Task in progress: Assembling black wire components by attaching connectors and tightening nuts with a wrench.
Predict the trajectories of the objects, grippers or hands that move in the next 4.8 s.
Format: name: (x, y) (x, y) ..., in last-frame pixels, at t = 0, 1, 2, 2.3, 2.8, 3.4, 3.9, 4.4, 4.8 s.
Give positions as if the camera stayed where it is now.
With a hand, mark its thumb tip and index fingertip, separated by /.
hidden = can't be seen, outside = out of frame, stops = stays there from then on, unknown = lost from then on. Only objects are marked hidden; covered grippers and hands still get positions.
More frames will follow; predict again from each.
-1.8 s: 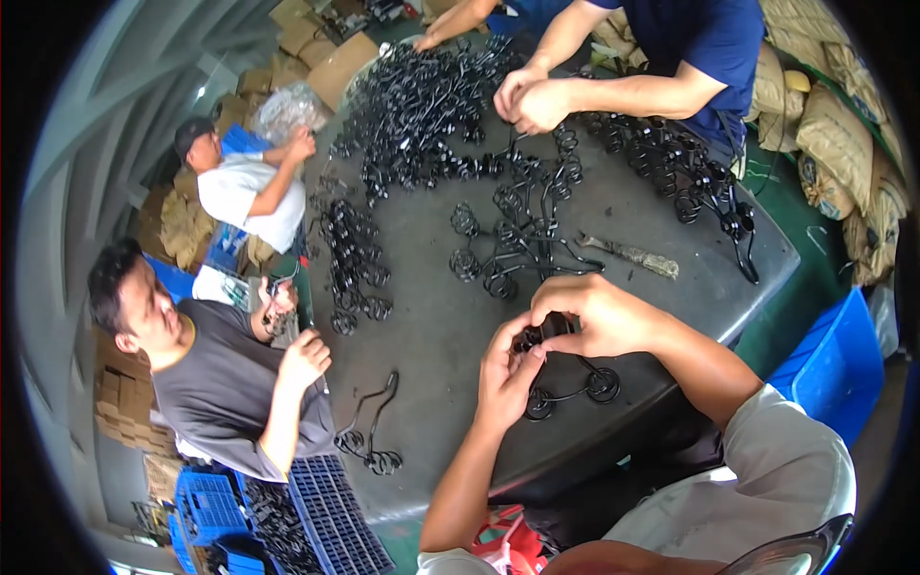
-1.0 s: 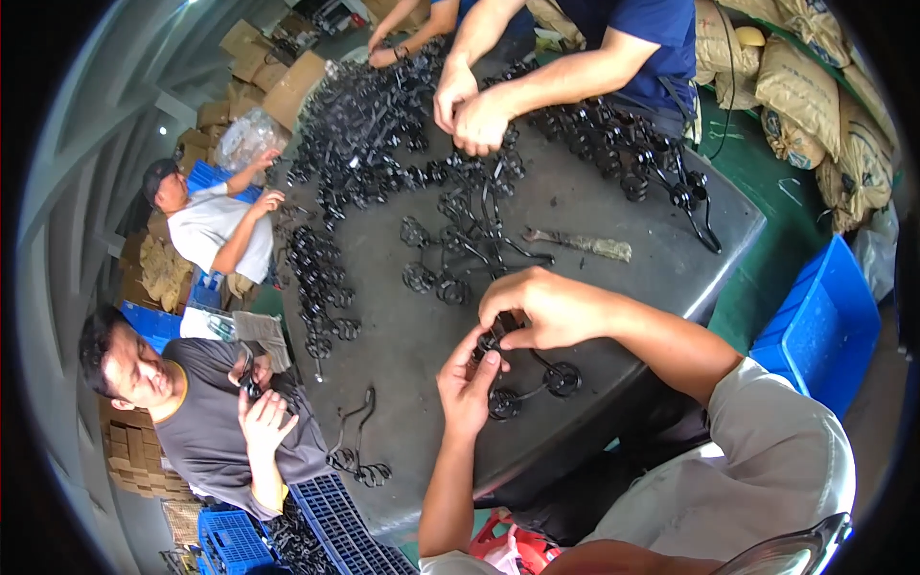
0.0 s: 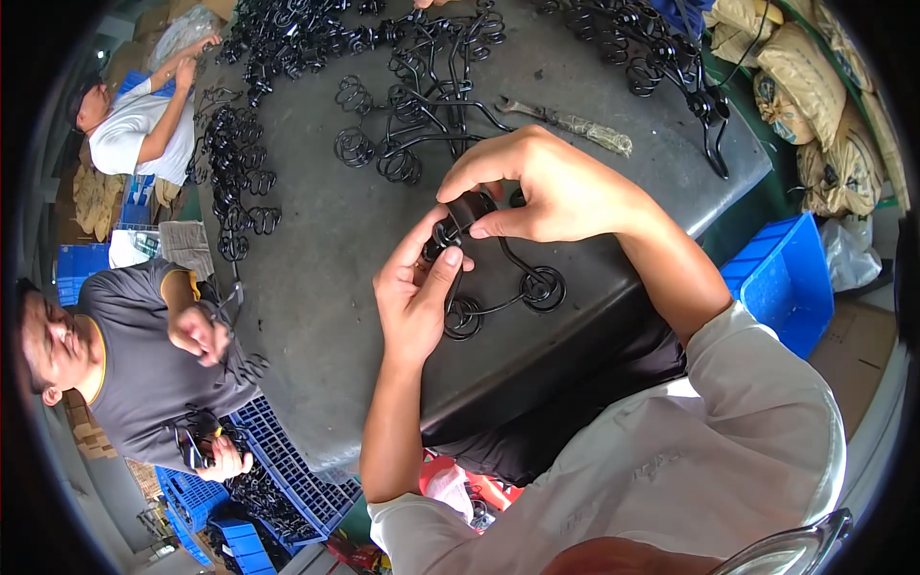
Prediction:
left hand: (457, 249)/(444, 209) (427, 245)/(411, 208) (443, 255)/(426, 236) (448, 260)/(432, 237) (447, 257)/(430, 230) (456, 254)/(437, 221) (442, 257)/(432, 226) (456, 255)/(436, 215) (458, 254)/(442, 217)
right hand: (484, 229)/(453, 199) (476, 236)/(450, 208) (478, 241)/(455, 215) (479, 241)/(455, 216) (480, 238)/(456, 215) (481, 238)/(456, 213) (486, 241)/(459, 214) (479, 254)/(458, 219) (479, 254)/(461, 219)

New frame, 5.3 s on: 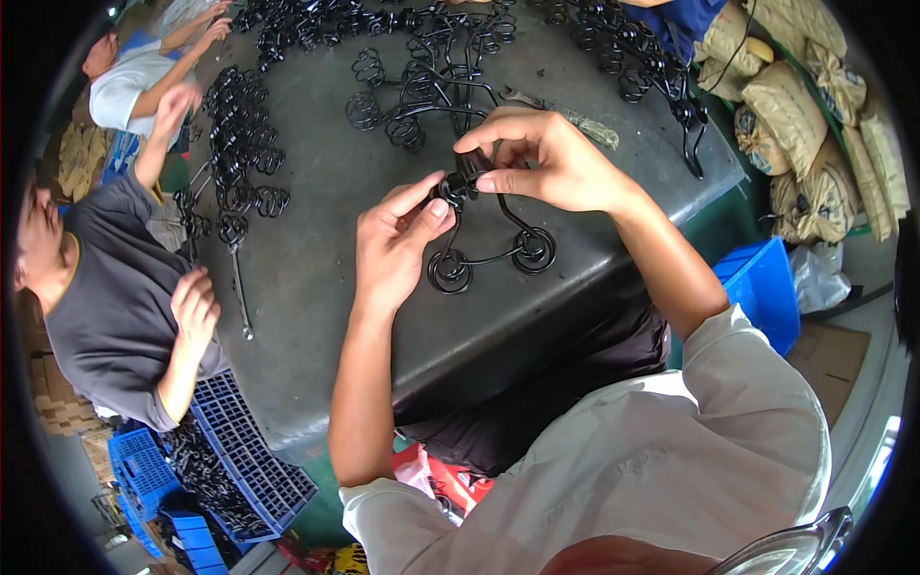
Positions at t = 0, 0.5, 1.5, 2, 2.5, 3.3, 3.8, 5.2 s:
black cylindrical clamp connector: (473, 167) (472, 167) (450, 178) (447, 176) (443, 178) (450, 176) (449, 184) (470, 178)
left hand: (442, 202)/(442, 173) (444, 200)/(446, 172) (434, 203)/(434, 170) (424, 208)/(423, 179) (422, 211)/(417, 180) (434, 213)/(431, 199) (437, 219)/(428, 207) unknown
right hand: (483, 189)/(462, 157) (487, 196)/(464, 155) (465, 202)/(453, 163) (467, 199)/(465, 166) (467, 193)/(468, 169) (468, 195)/(470, 165) (471, 207)/(473, 174) (498, 185)/(493, 151)

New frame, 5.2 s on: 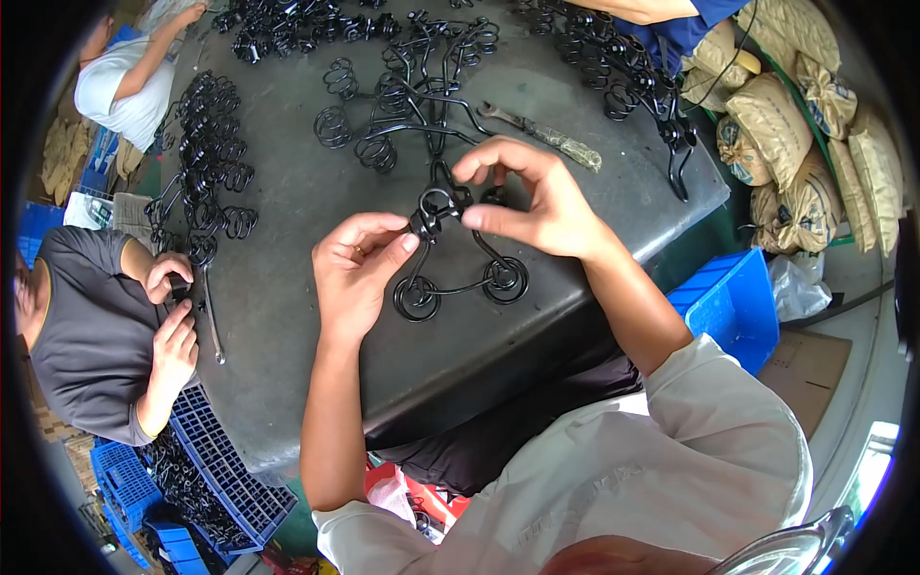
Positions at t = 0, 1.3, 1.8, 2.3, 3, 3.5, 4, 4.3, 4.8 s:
small black clamp washer: (494, 197) (534, 204) (541, 198) (542, 201) (485, 193) (472, 195) (470, 197) stops
right hand: (472, 212)/(467, 176) (548, 220)/(533, 192) (565, 212)/(556, 190) (537, 221)/(533, 189) (493, 216)/(490, 178) (485, 221)/(478, 188) (479, 225)/(479, 198) (482, 226)/(485, 202) (476, 226)/(475, 201)

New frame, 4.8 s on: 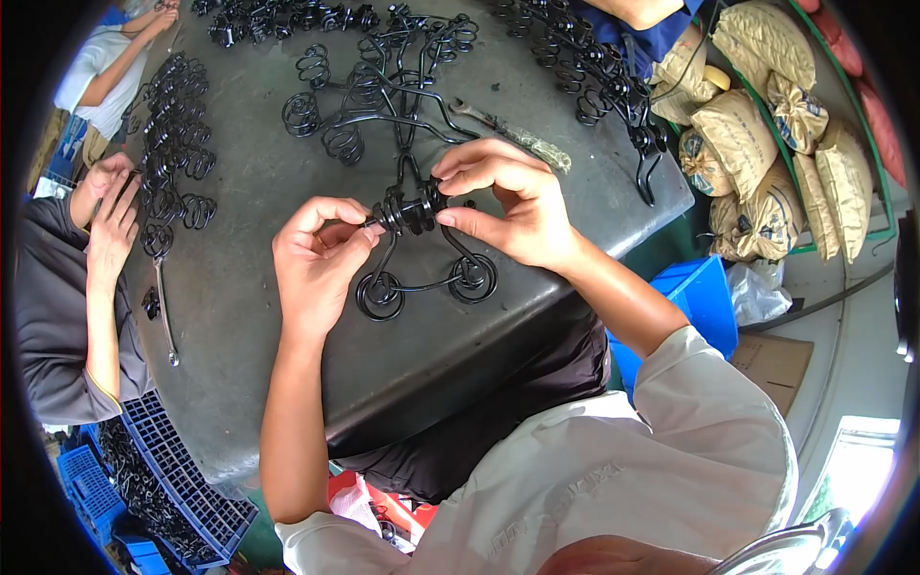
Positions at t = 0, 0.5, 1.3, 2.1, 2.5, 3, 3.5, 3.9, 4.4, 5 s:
small black clamp washer: (434, 196) (467, 174) (445, 194) (441, 205) (448, 195) (445, 194) (439, 195) (439, 197) (439, 200) (434, 206)
right hand: (445, 222)/(446, 196) (481, 178)/(470, 149) (457, 219)/(433, 179) (447, 218)/(437, 191) (453, 212)/(445, 180) (453, 214)/(443, 179) (449, 211)/(439, 178) (446, 214)/(440, 182) (443, 221)/(432, 183) (436, 222)/(422, 192)

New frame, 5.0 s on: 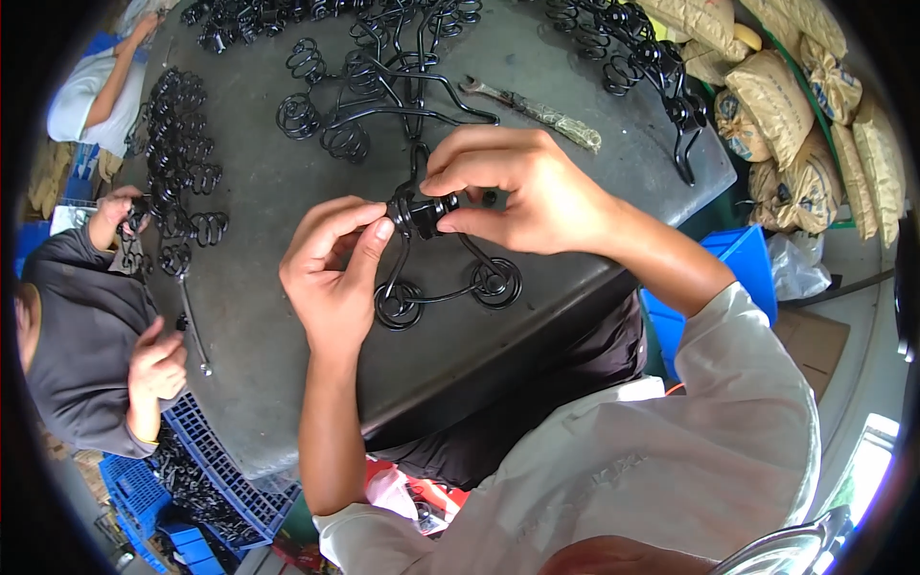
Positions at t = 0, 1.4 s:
right hand: (451, 221)/(432, 191) (449, 221)/(450, 186)

